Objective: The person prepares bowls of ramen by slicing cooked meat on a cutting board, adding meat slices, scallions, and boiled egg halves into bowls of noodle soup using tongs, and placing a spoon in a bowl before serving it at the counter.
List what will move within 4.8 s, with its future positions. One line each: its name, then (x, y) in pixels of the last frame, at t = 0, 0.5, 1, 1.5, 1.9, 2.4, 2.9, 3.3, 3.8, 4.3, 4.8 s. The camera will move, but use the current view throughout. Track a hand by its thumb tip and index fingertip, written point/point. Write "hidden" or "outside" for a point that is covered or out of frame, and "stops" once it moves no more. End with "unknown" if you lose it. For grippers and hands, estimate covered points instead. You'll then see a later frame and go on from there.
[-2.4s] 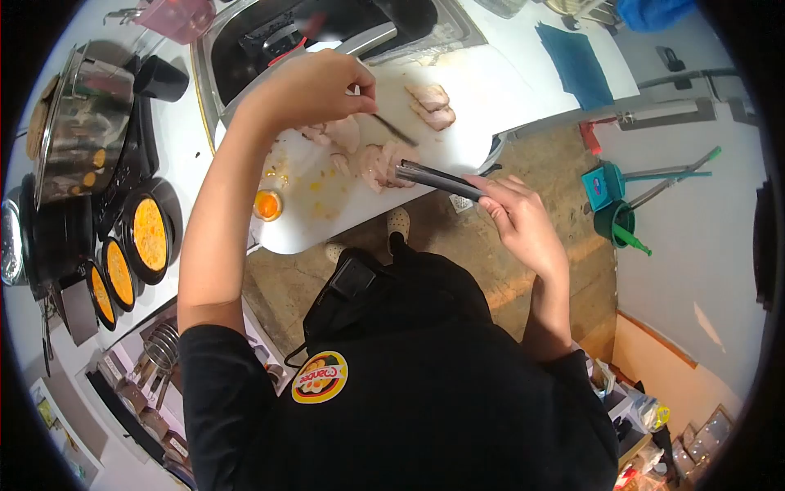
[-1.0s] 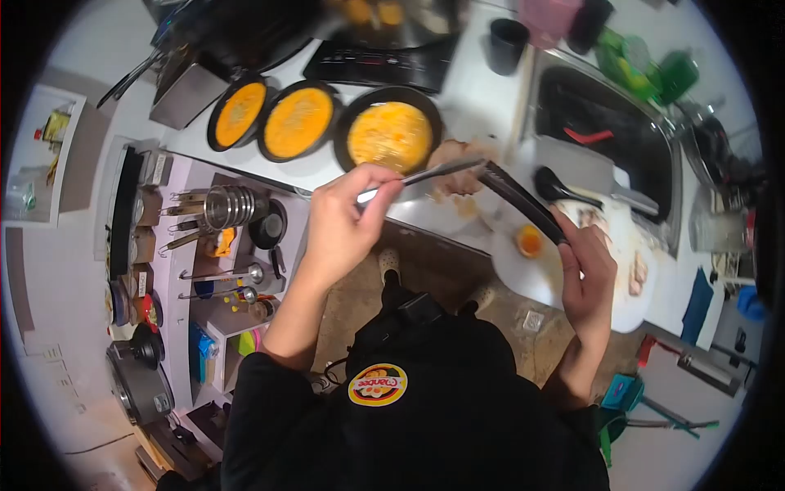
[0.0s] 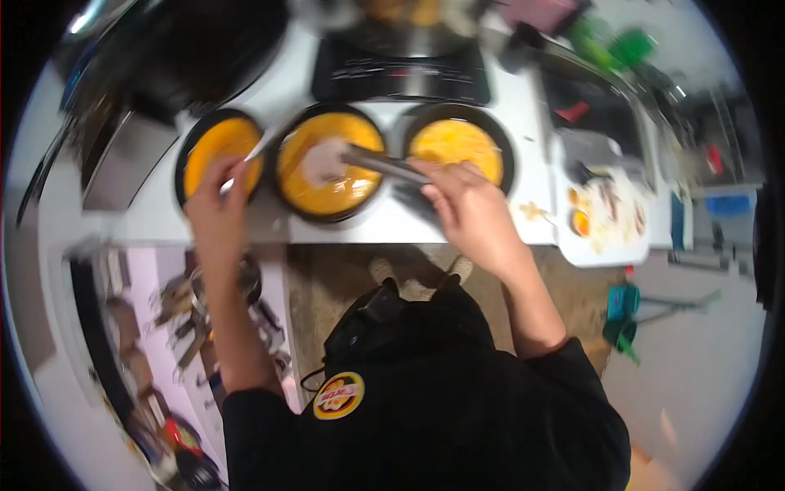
small silver tongs: (251, 155) (611, 194) (613, 186) (630, 190) (625, 176) (635, 198) (627, 199) (627, 178) (638, 181) (626, 195) (647, 211)
long steel tongs: (386, 164) (651, 242) (634, 227) (655, 235) (654, 230) (649, 229) (644, 235) (636, 228) (635, 232) (643, 228) (651, 246)
pile of brown-edged meat slices: (604, 196) (604, 196) (604, 196) (604, 196) (617, 196) (624, 200) (632, 201) (630, 199) (630, 202) (632, 205) (637, 216)
left hand: (240, 163)/(241, 162) (608, 183)/(590, 181) (607, 185)/(595, 188) (628, 185)/(615, 185) (624, 167)/(611, 164) (632, 193)/(619, 195) (622, 193)/(618, 190) (621, 170)/(612, 166) (635, 175)/(627, 171) (623, 193)/(611, 190) (641, 206)/(635, 201)
right hand: (430, 191)/(418, 163) (654, 267)/(655, 255) (644, 249)/(643, 236) (662, 255)/(660, 246) (662, 252)/(660, 242) (658, 249)/(655, 240) (655, 253)/(653, 239) (647, 247)/(644, 234) (646, 252)/(643, 239) (653, 248)/(651, 236) (659, 270)/(657, 257)

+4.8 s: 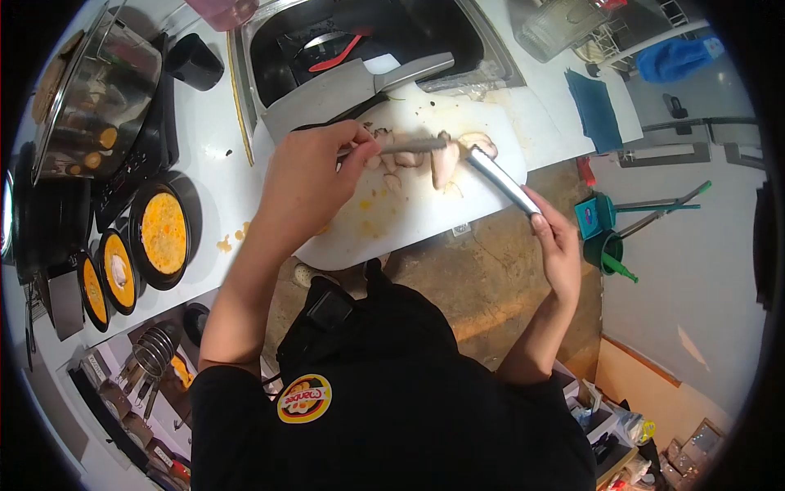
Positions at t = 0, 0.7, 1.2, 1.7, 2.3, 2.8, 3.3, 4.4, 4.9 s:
small silver tongs: (405, 146) (328, 149) (406, 146) (335, 147) (389, 132) (384, 143) (72, 305) (77, 292) (442, 147)
long steel tongs: (503, 180) (459, 168) (506, 177) (473, 173) (471, 168) (464, 173) (126, 283) (276, 260) (506, 170)
pile of brown-edged meat slices: (411, 157) (391, 149) (414, 156) (405, 150) (408, 150) (404, 146) (91, 278) (94, 295) (94, 295)
black soup spoon: (343, 117) (343, 117) (343, 117) (343, 117) (381, 107) (375, 112) stops
left hand: (371, 149)/(364, 146) (300, 155)/(294, 165) (360, 141)/(353, 141) (299, 140)/(287, 153) (350, 129)/(341, 138) (360, 143)/(358, 135) (82, 312)/(84, 307) (92, 282)/(99, 263) (414, 150)/(419, 151)
right hand: (532, 217)/(525, 194) (493, 194)/(486, 173) (533, 215)/(526, 190) (504, 198)/(495, 177) (506, 192)/(494, 169) (508, 200)/(498, 174) (198, 268)/(189, 239) (347, 284)/(349, 254) (529, 201)/(526, 185)

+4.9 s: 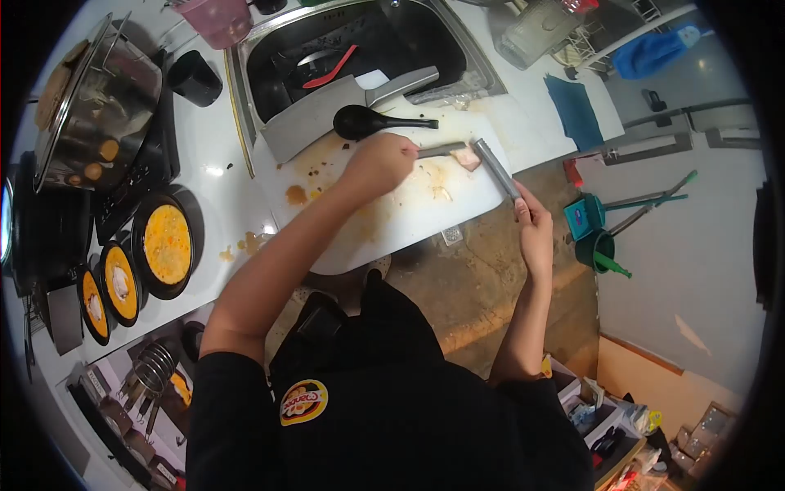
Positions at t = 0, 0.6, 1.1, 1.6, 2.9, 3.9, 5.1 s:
small silver tongs: (437, 150) (166, 260) (119, 338) (115, 306) (317, 236) (427, 159) (427, 159)
long steel tongs: (495, 169) (407, 146) (169, 254) (157, 268) (517, 116) (497, 116) (497, 116)
rounded cooked meat slice: (466, 158) (180, 243) (117, 332) (119, 305) hidden hidden hidden
refrigerator door: (648, 149) (648, 149) (648, 149) (648, 149) (648, 149) (650, 151) (659, 205)
left hand: (410, 156)/(414, 157) (148, 295)/(152, 278) (110, 361)/(112, 352) (102, 327)/(105, 319) (301, 286)/(297, 264) (631, 181)/(634, 166) (636, 100)/(631, 97)
right hand: (519, 198)/(515, 184) (440, 181)/(436, 155) (183, 283)/(187, 254) (170, 300)/(176, 268) (528, 142)/(532, 124) (660, 148)/(659, 151) (660, 271)/(657, 270)

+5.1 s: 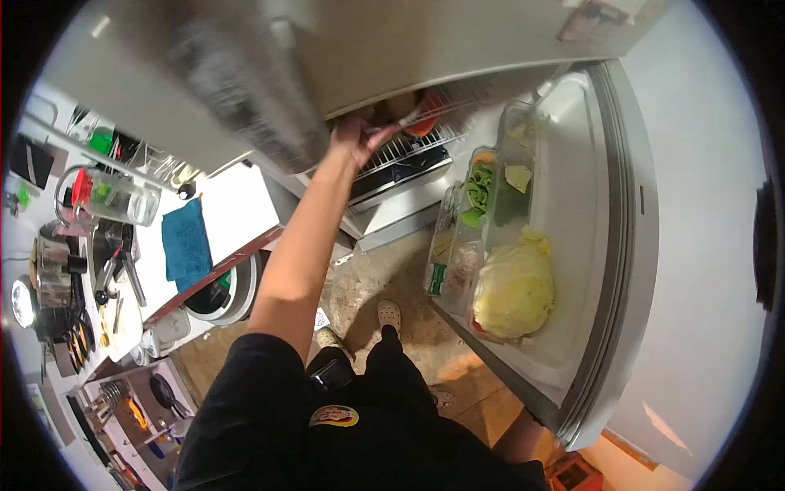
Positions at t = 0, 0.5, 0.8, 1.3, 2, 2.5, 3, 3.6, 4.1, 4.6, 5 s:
small silver tongs: (116, 314) (116, 314) (116, 314) (116, 314) (116, 314) (116, 314) (114, 319) (103, 303) stops
black soup spoon: (104, 296) (104, 296) (104, 296) (104, 296) (104, 296) (104, 296) (100, 294) (87, 311) stops
steel cleaver: (102, 284) (102, 284) (102, 284) (102, 284) (102, 284) (115, 275) (78, 270) (71, 358) (104, 329) (108, 314) (112, 314)
refrigerator door: (570, 258) (532, 245) (340, 283) (246, 264) stops
stainless steel mixing bowl: (390, 113) (307, 303) (163, 321) (127, 255) (134, 266) stops
block of cooked pork: hidden (320, 342) (170, 352) (145, 263) (101, 244) (121, 323) (111, 325) (111, 325) (111, 325) (116, 321) (120, 318)
left hand: (363, 113)/(371, 109) (261, 348)/(271, 346) (149, 374)/(158, 364) (115, 308)/(125, 287) (112, 334)/(107, 323) (107, 273)/(104, 260) (64, 263)/(60, 252) unknown
right hand: (557, 380)/(559, 375) (546, 323)/(553, 309) (290, 327)/(339, 316) (140, 295)/(141, 250) (98, 261)/(89, 245) (116, 325)/(109, 314) (114, 313)/(100, 300) (90, 308)/(80, 298) (89, 331)/(85, 330) (89, 341)/(85, 344) (122, 320)/(116, 316)

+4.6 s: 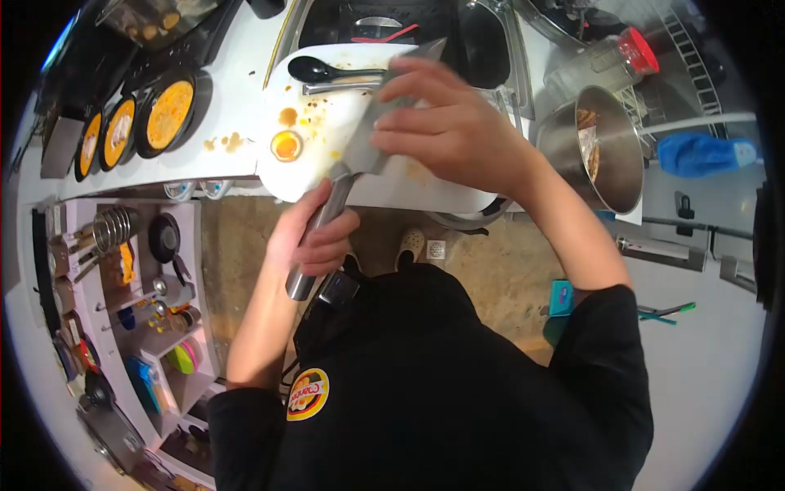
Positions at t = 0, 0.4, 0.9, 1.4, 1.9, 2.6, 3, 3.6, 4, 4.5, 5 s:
steel cleaver: (383, 117) (399, 125) (442, 193) (445, 187) (435, 193) (435, 193) (453, 157) (450, 150) (462, 121) (383, 129) (420, 156)
block of cooked pork: (456, 155) (451, 153) (437, 147) (437, 146) (430, 142) (430, 141) (429, 141) (432, 140) (441, 130) (451, 147) (413, 156)
left hand: (313, 178)/(367, 172) (360, 209)/(357, 169) (397, 258)/(396, 217) (391, 249)/(395, 213) (380, 248)/(385, 213) (383, 249)/(387, 209) (406, 206)/(410, 177) (410, 192)/(412, 171) (432, 161)/(432, 149) (332, 162)/(350, 191) (357, 200)/(364, 168)
right hand: (409, 146)/(392, 141) (457, 161)/(459, 148) (436, 176)/(443, 155) (435, 174)/(446, 152) (438, 163)/(444, 139) (437, 161)/(445, 137) (444, 160)/(445, 141) (443, 155)/(445, 140) (441, 161)/(443, 143) (446, 167)/(458, 139) (433, 142)/(440, 135)

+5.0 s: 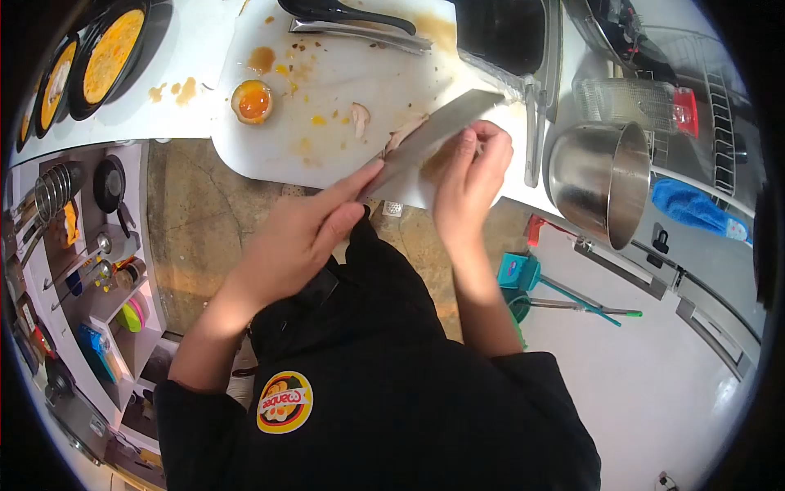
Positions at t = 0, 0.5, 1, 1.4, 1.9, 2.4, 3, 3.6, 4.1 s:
steel cleaver: (432, 141) (421, 151) (429, 172) (428, 117) (467, 161) (441, 177) (483, 150) (501, 139) (494, 139)
block of cooked pork: (444, 160) (441, 127) (441, 127) (441, 127) (451, 133) (459, 137) (462, 135) (470, 138) (480, 154)
thin pale pork slice: (405, 133) (396, 135) (372, 121) (376, 92) stops
left hand: (361, 206)/(372, 158) (346, 227)/(364, 177) (345, 244)/(376, 192) (346, 193)/(361, 161) (390, 213)/(418, 168) (354, 240)/(388, 185) (408, 194)/(432, 157) (427, 169)/(439, 153) (419, 161)/(428, 149)
right hand: (460, 136)/(469, 128) (496, 128)/(509, 114) (377, 112)/(376, 110) (481, 102)/(485, 99) (475, 151)/(487, 151) (464, 154)/(481, 149) (470, 151)/(480, 148) (472, 154)/(476, 155) (477, 153)/(480, 154)

